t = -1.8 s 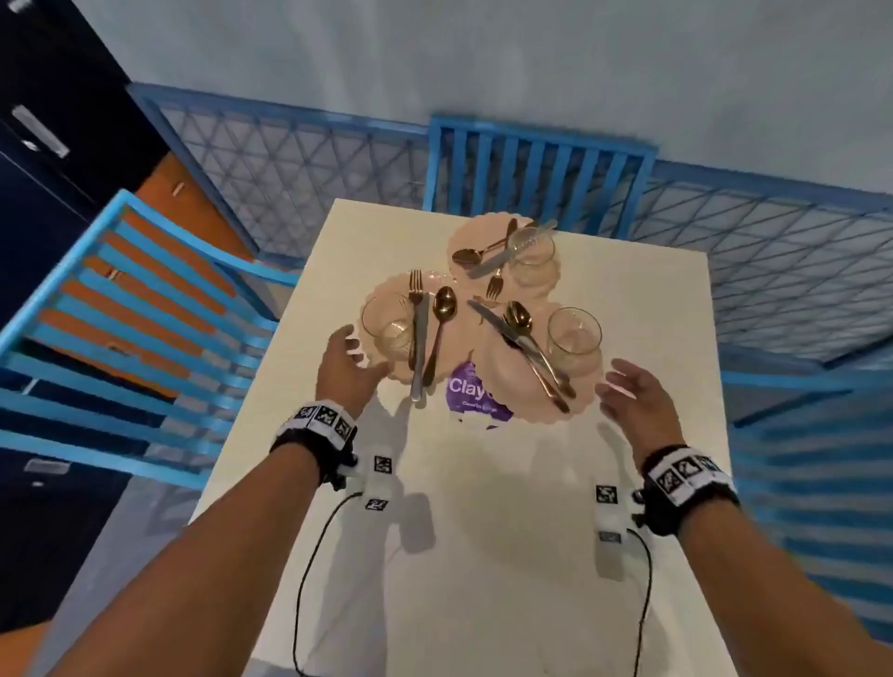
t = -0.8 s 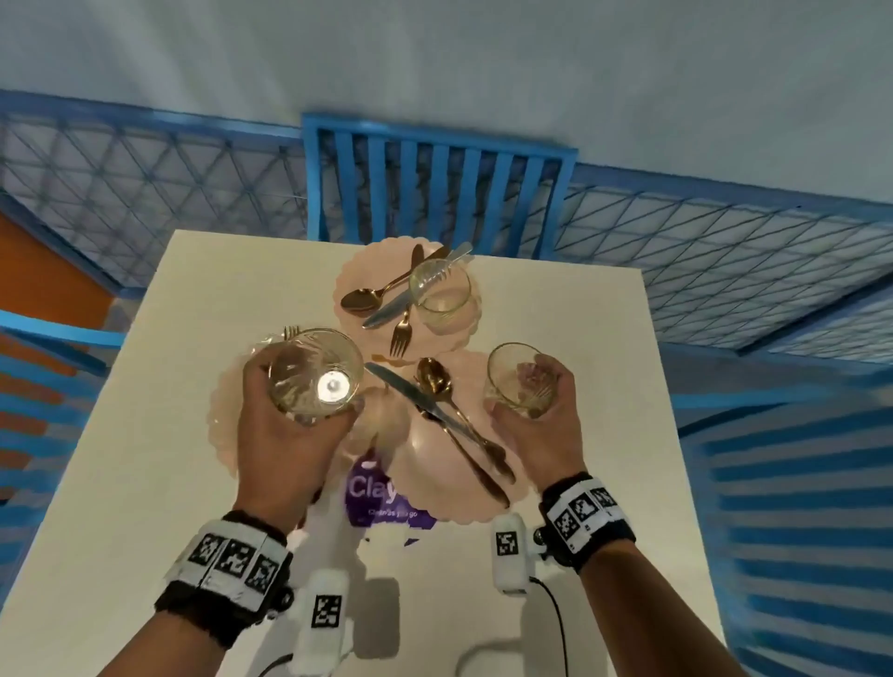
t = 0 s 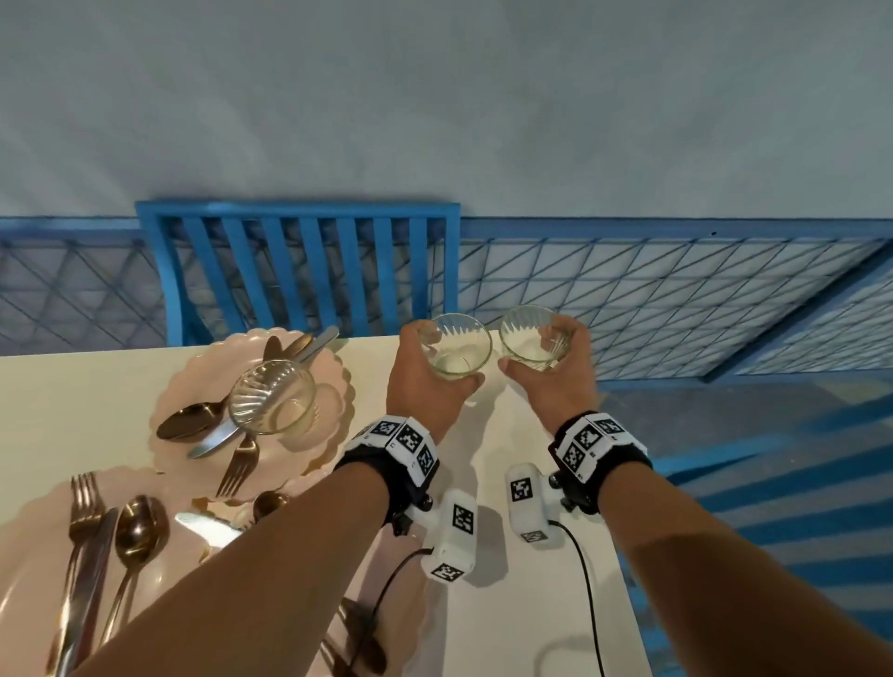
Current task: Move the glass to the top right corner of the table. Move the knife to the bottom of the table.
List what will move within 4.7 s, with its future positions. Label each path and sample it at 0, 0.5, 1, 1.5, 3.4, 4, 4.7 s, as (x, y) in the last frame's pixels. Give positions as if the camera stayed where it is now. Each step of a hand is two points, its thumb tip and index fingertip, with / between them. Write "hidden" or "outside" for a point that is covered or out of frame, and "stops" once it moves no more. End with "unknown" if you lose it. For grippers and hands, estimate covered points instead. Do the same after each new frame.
clear ribbed glass: (275, 401) (275, 401) (275, 401) hidden (510, 405) stops
silver table knife: (87, 597) (87, 597) (87, 597) (87, 597) (87, 597) (98, 613) outside
silver table knife: (214, 530) (214, 530) (214, 530) (214, 530) (214, 530) (232, 578) (130, 591)

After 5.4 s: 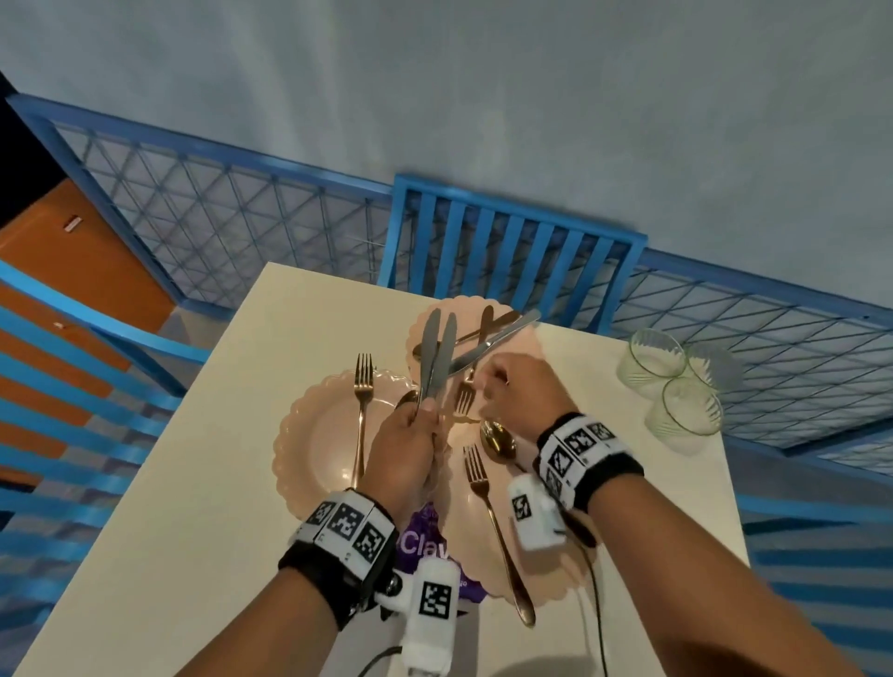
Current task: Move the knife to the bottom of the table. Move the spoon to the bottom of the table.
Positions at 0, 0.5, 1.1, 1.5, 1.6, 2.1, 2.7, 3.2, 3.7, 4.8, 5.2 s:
silver table knife: (426, 380) (424, 362) (401, 416) (372, 580) (369, 621) hidden hidden hidden hidden outside outside
silver table knife: (440, 380) (435, 356) (410, 423) (370, 613) (370, 658) hidden hidden hidden hidden outside outside
silver table knife: (493, 342) (493, 358) (442, 455) (394, 574) (390, 616) hidden hidden hidden hidden outside outside
gold spoon: (407, 401) (407, 401) (407, 401) (407, 401) (407, 401) (407, 401) (407, 401) (407, 401) (407, 401) (399, 423) (432, 407)
gold spoon: (509, 455) (509, 455) (509, 455) (509, 455) (509, 455) (509, 455) (509, 455) (509, 455) (509, 455) (529, 468) (451, 423)
left hand: (430, 400)/(447, 424) (426, 374)/(443, 401) (402, 448)/(423, 471) (370, 656)/outside outside unknown
right hand: (485, 385)/(479, 392) (516, 351)/(503, 341) (432, 480)/(438, 505) (383, 667)/outside outside unknown

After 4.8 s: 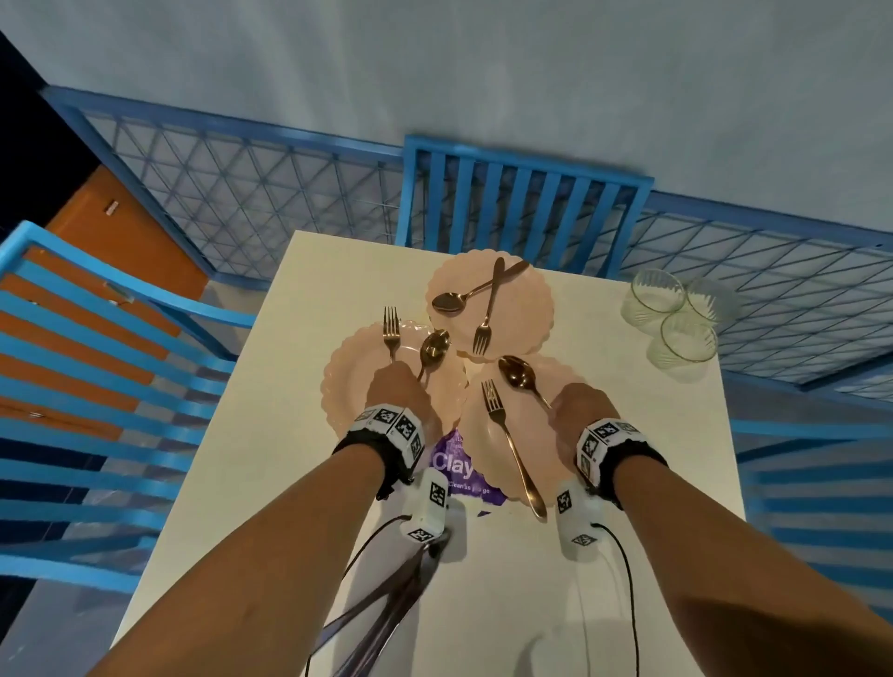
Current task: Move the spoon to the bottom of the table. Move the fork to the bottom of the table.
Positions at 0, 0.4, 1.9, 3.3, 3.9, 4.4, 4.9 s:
gold spoon: (424, 368) (451, 352) (394, 289) hidden hidden hidden (451, 589)
gold spoon: (539, 395) (470, 358) (390, 282) hidden hidden hidden (466, 625)
gold spoon: (476, 290) (476, 290) (465, 232) hidden hidden hidden (468, 625)
left hand: (421, 395)/(416, 396) (440, 370)/(452, 367) (389, 294)/(392, 293) unknown
right hand: (555, 411)/(558, 411) (470, 368)/(470, 374) (484, 257)/(476, 249) unknown

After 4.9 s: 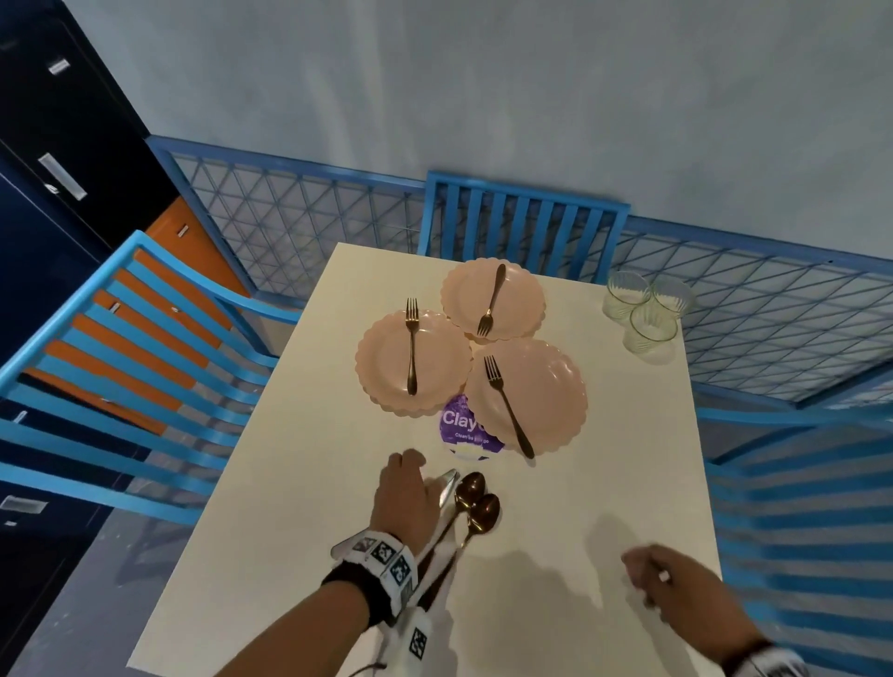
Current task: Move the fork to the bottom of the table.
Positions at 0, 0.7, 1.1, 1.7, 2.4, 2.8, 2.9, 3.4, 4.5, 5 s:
gold fork: (412, 346) (412, 331) (423, 329) (432, 307) (411, 291) (439, 316) (442, 326) hidden hidden (516, 544)
gold fork: (508, 406) (505, 395) (483, 360) (441, 325) (419, 309) (442, 323) (445, 332) hidden hidden (512, 554)
gold fork: (493, 300) (493, 300) (493, 300) (490, 300) (477, 291) (443, 318) (446, 329) hidden hidden (512, 553)

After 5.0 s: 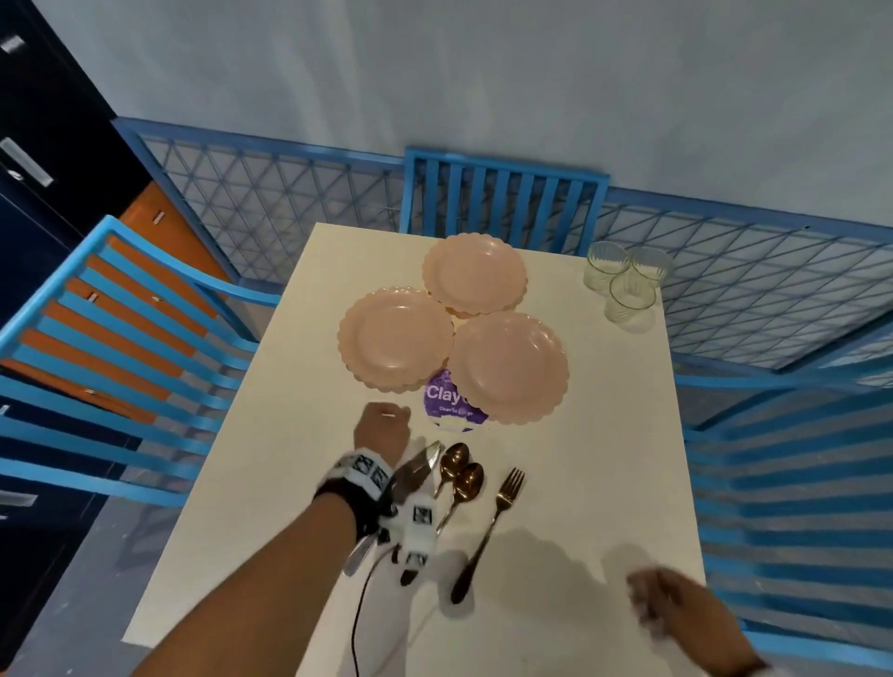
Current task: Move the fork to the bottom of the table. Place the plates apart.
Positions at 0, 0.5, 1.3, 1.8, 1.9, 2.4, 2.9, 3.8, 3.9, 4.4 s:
pink scalloped plate: (396, 338) (395, 339) (421, 335) (411, 304) (409, 300) (428, 306) (508, 372) (494, 382) (484, 371) (386, 325)
pink scalloped plate: (508, 366) (505, 365) (421, 327) (411, 299) (409, 294) (429, 301) (513, 369) (497, 378) (486, 367) (474, 303)
pink scalloped plate: (474, 274) (474, 274) (474, 274) (477, 278) (477, 277) (504, 316) (606, 467) (616, 474) stops

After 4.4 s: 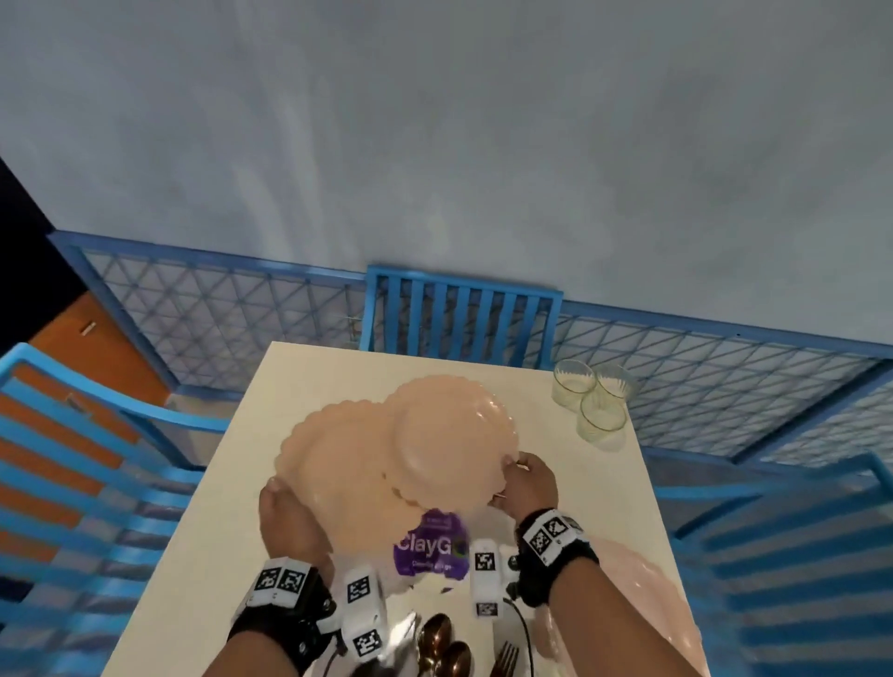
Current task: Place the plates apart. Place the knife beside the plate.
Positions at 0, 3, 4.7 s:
pink scalloped plate: (352, 477) (241, 574) (241, 574)
pink scalloped plate: (449, 442) (468, 417) (468, 417)

